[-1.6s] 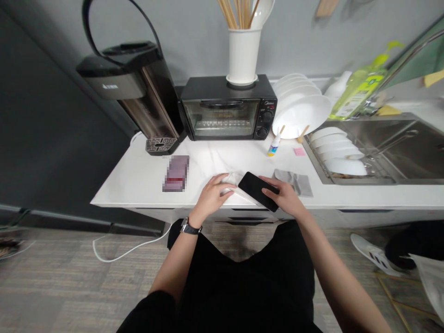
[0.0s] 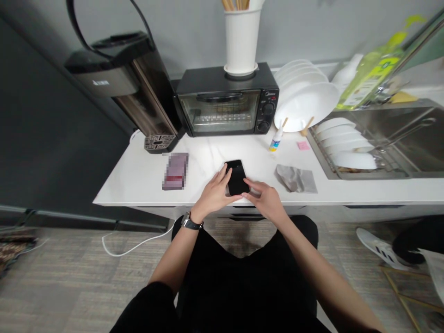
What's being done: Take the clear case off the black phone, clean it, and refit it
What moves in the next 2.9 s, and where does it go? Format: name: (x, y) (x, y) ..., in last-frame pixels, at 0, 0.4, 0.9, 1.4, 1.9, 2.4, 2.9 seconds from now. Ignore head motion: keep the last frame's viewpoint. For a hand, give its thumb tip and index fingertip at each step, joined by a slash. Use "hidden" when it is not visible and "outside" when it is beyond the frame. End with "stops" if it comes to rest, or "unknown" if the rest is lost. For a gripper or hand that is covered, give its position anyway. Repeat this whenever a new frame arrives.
gray cleaning cloth: (296, 179) (296, 179) (296, 179) (261, 178) (239, 180) (239, 182) (241, 176)
left hand: (242, 196)/(233, 168) (241, 194)/(233, 170) (239, 192)/(232, 166) (244, 196)/(226, 160) (242, 193)/(221, 158) stops
right hand: (244, 192)/(240, 178) (246, 192)/(240, 176) (252, 189)/(246, 181) (260, 180)/(250, 168) (243, 189)/(233, 172) (229, 203)/(220, 184) (238, 193)/(227, 179)

